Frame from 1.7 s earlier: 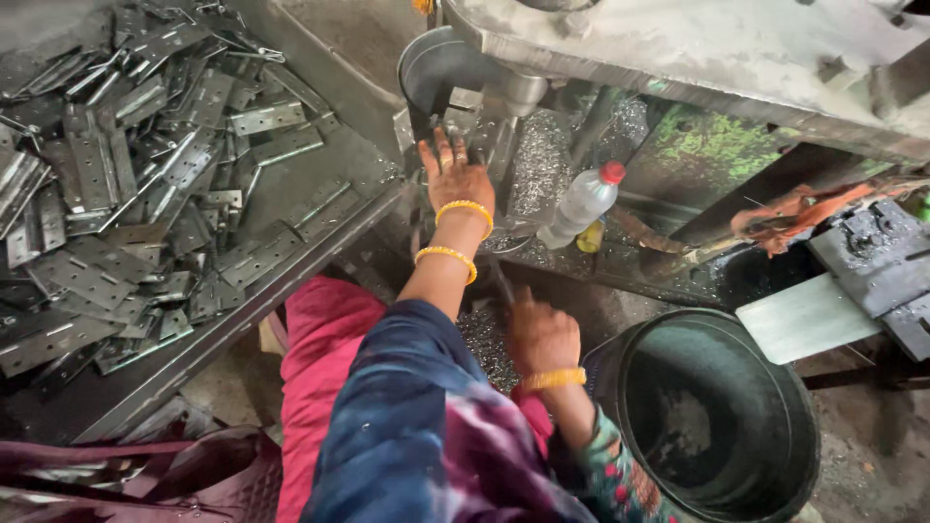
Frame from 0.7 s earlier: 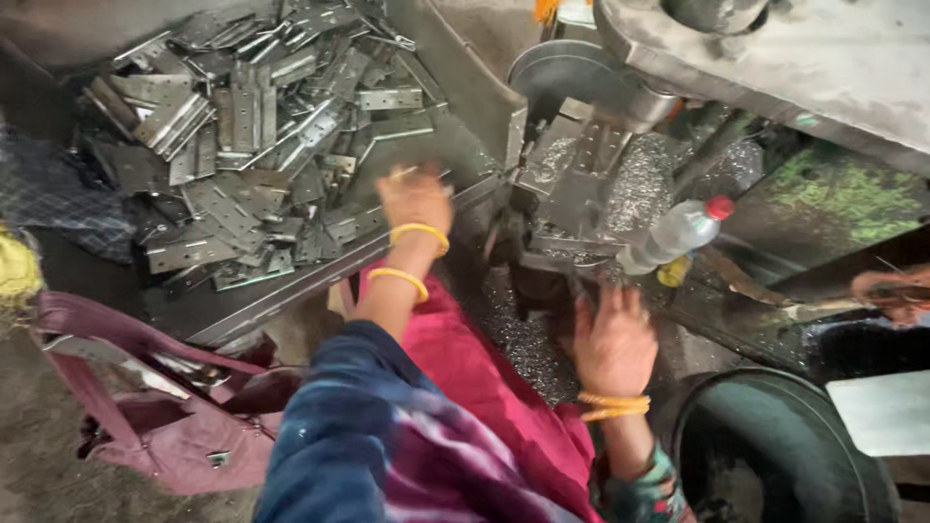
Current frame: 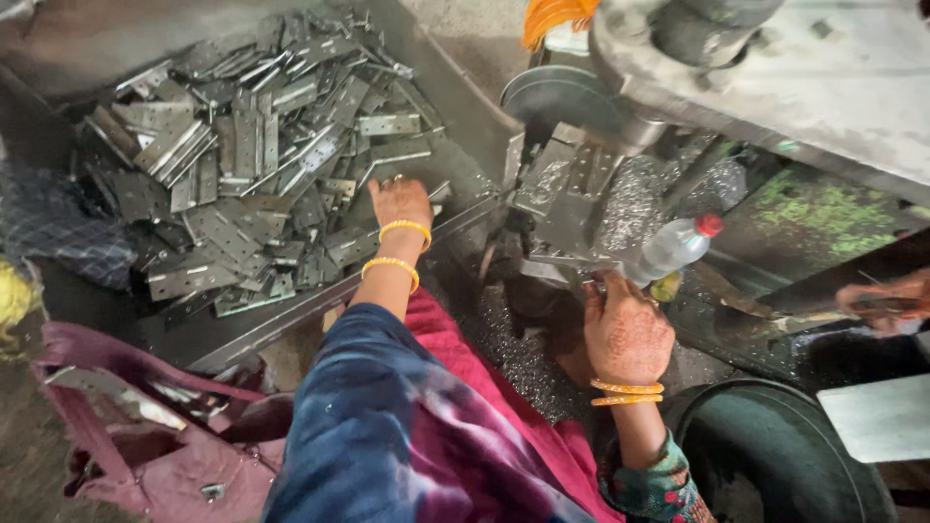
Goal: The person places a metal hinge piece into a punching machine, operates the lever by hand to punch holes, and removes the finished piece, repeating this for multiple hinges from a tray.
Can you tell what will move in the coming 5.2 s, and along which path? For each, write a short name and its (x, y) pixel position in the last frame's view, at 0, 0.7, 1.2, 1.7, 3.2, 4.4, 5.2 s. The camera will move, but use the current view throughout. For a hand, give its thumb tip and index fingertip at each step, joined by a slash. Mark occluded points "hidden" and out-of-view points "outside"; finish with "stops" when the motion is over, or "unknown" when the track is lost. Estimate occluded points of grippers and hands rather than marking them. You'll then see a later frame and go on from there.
bent metal lever handle: (597, 282) (611, 280) (586, 308) (583, 351) (583, 339) (576, 320) (570, 327)
steel hinge: (430, 195) (551, 187) (569, 168) (561, 194) (561, 174) (563, 172) (564, 158)
left hand: (427, 204)/(415, 194) (561, 214)/(560, 210) (578, 214)/(573, 195) (585, 235)/(572, 210) (574, 221)/(575, 203) (573, 207)/(568, 193) (580, 197)/(572, 184)
right hand: (591, 287)/(605, 275) (599, 285)/(614, 274) (582, 338)/(607, 317) (584, 378)/(605, 351) (585, 379)/(602, 345) (580, 352)/(592, 338) (571, 360)/(587, 332)

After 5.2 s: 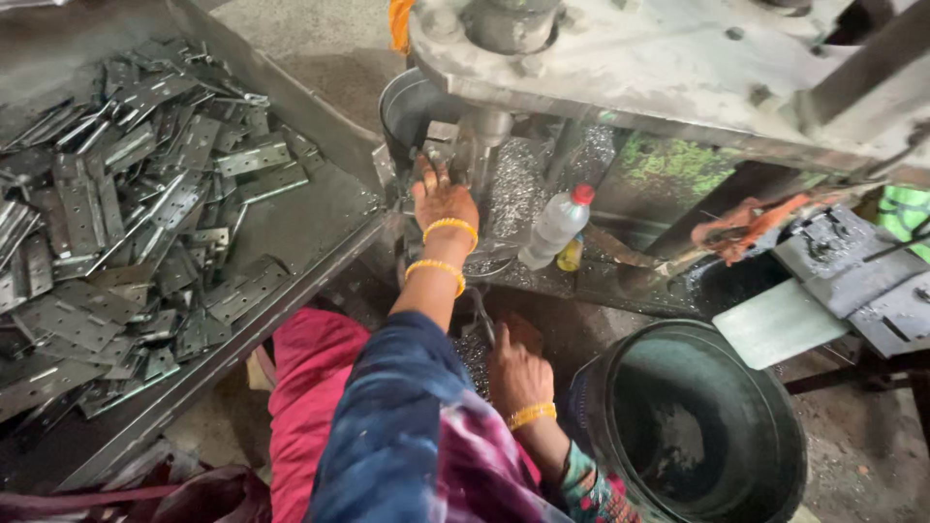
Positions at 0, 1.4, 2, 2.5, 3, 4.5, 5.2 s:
steel hinge: (439, 164) (444, 193) (439, 192) (439, 174) (434, 168) hidden hidden
steel hinge: (247, 289) (247, 289) (247, 289) (247, 289) (247, 289) (196, 295) (371, 225)
left hand: (465, 198)/(456, 187) (467, 227)/(454, 208) (460, 230)/(454, 217) (457, 219)/(447, 207) (459, 204)/(448, 194) (253, 313)/(238, 293) (359, 228)/(352, 211)
right hand: (494, 355)/(504, 324) (506, 360)/(516, 333) (508, 353)/(517, 328) (502, 345)/(512, 327) (497, 348)/(505, 320) (483, 337)/(503, 319) (479, 336)/(494, 300)

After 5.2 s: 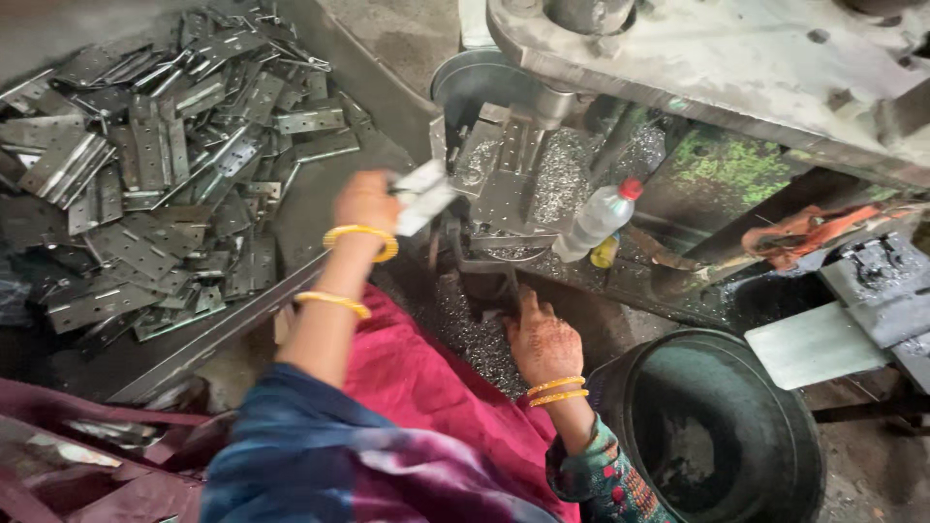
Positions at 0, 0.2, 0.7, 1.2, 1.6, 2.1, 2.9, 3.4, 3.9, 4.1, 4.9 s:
bent metal lever handle: (517, 292) (517, 287) (517, 284) (513, 307) (514, 315) (518, 307) (512, 315) (510, 319) (491, 277) (486, 276) (522, 274)
steel hinge: (420, 196) (489, 187) (476, 184) (473, 188) (473, 174) (480, 163) (479, 163) (484, 151) (480, 236) (486, 188) (484, 179)
left hand: (399, 201)/(393, 183) (491, 203)/(486, 180) (498, 209)/(489, 200) (493, 212)/(483, 201) (489, 206)/(486, 189) (497, 196)/(493, 181) (494, 187)/(491, 165) (495, 174)/(488, 161) (462, 251)/(453, 224) (469, 211)/(445, 199) (493, 207)/(490, 189)
right hand: (507, 320)/(526, 287) (506, 322)/(525, 287) (499, 317)/(527, 277) (517, 336)/(533, 320) (512, 341)/(534, 315) (521, 330)/(537, 310) (517, 347)/(531, 325) (513, 354)/(527, 327) (490, 307)/(491, 302) (479, 313)/(477, 313) (525, 297)/(532, 287)

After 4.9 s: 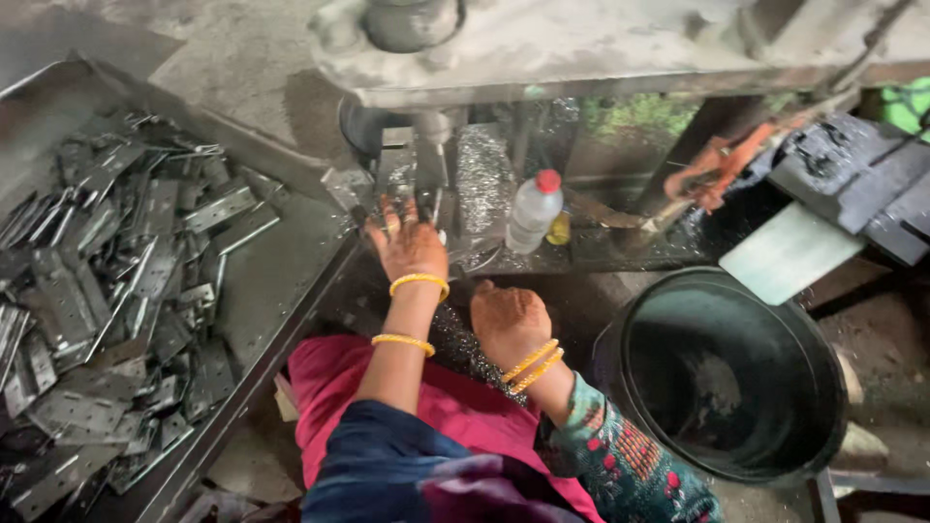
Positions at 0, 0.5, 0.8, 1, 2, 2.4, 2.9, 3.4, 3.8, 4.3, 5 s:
bent metal lever handle: (478, 288) (492, 318) (489, 323) (489, 317) (491, 330) (461, 280) (468, 265) (468, 281) (492, 293) (486, 299) (492, 328)
steel hinge: (405, 214) (407, 204) (402, 195) (406, 197) (395, 189) hidden hidden hidden hidden hidden hidden
steel hinge: (221, 209) (221, 209) (221, 209) (221, 209) (221, 209) (219, 225) (250, 229) (310, 239) (418, 215) (401, 179) (392, 204)
steel hinge: (246, 230) (246, 230) (246, 230) (246, 230) (246, 230) (255, 239) (275, 242) (297, 261) (279, 286) stops
left hand: (432, 231)/(425, 213) (434, 228)/(425, 205) (436, 232)/(425, 204) (434, 224)/(425, 198) (420, 206)/(407, 192) (271, 236)/(259, 219) (280, 231)/(281, 230) (309, 238)/(308, 240) (449, 223)/(439, 208) (441, 211)/(430, 203) (431, 229)/(419, 213)
right hand: (488, 310)/(492, 297) (506, 346)/(512, 324) (504, 350)/(511, 319) (508, 343)/(509, 315) (498, 359)/(509, 323) (461, 265)/(468, 242) (467, 262)/(482, 249) (472, 284)/(488, 276) (489, 305)/(504, 292) (488, 331)/(509, 306) (507, 360)/(517, 328)

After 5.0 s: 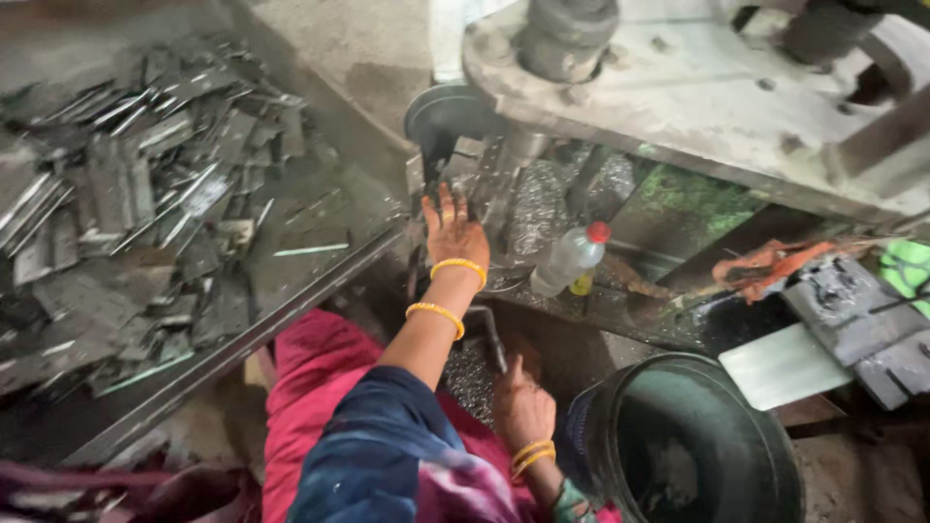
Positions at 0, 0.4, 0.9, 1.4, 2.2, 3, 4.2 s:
bent metal lever handle: (497, 346) (495, 344) (491, 342) (490, 352) (489, 346) (491, 322) (502, 310)
steel hinge: (455, 199) (456, 187) (453, 189) (453, 190) (449, 177) (451, 178) (453, 239)
left hand: (475, 234)/(465, 217) (474, 226)/(466, 213) (473, 225)/(467, 211) (474, 226)/(465, 215) (476, 216)/(464, 207) (473, 213)/(463, 204) (480, 271)/(470, 247)
right hand: (503, 381)/(520, 353) (494, 374)/(517, 344) (497, 375)/(513, 347) (496, 383)/(512, 357) (491, 371)/(507, 351) (499, 355)/(513, 329) (498, 325)/(511, 329)

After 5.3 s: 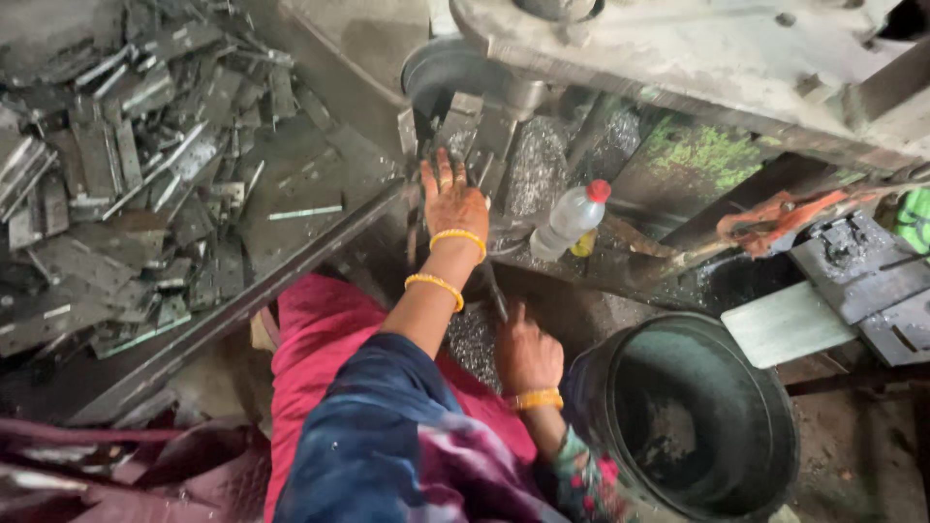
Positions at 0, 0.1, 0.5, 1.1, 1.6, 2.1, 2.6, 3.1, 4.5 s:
bent metal lever handle: (497, 298) (498, 297) (496, 306) (495, 295) (496, 290) (494, 298) (494, 317) (498, 315) (512, 254)
steel hinge: (453, 169) (449, 172) (445, 172) (449, 157) (451, 154) (444, 155) (452, 150) (455, 139) (453, 235)
left hand: (476, 201)/(462, 193) (479, 197)/(461, 181) (475, 200)/(463, 183) (473, 194)/(462, 185) (472, 192)/(461, 174) (473, 186)/(462, 179) (473, 186)/(464, 162) (467, 172)/(460, 147) (452, 251)/(443, 223)
right hand: (505, 330)/(521, 304) (512, 325)/(523, 303) (500, 337)/(519, 313) (497, 320)/(515, 299) (503, 315)/(517, 295) (501, 329)/(519, 300) (498, 348)/(514, 319) (498, 347)/(514, 322) (496, 290)/(514, 244)

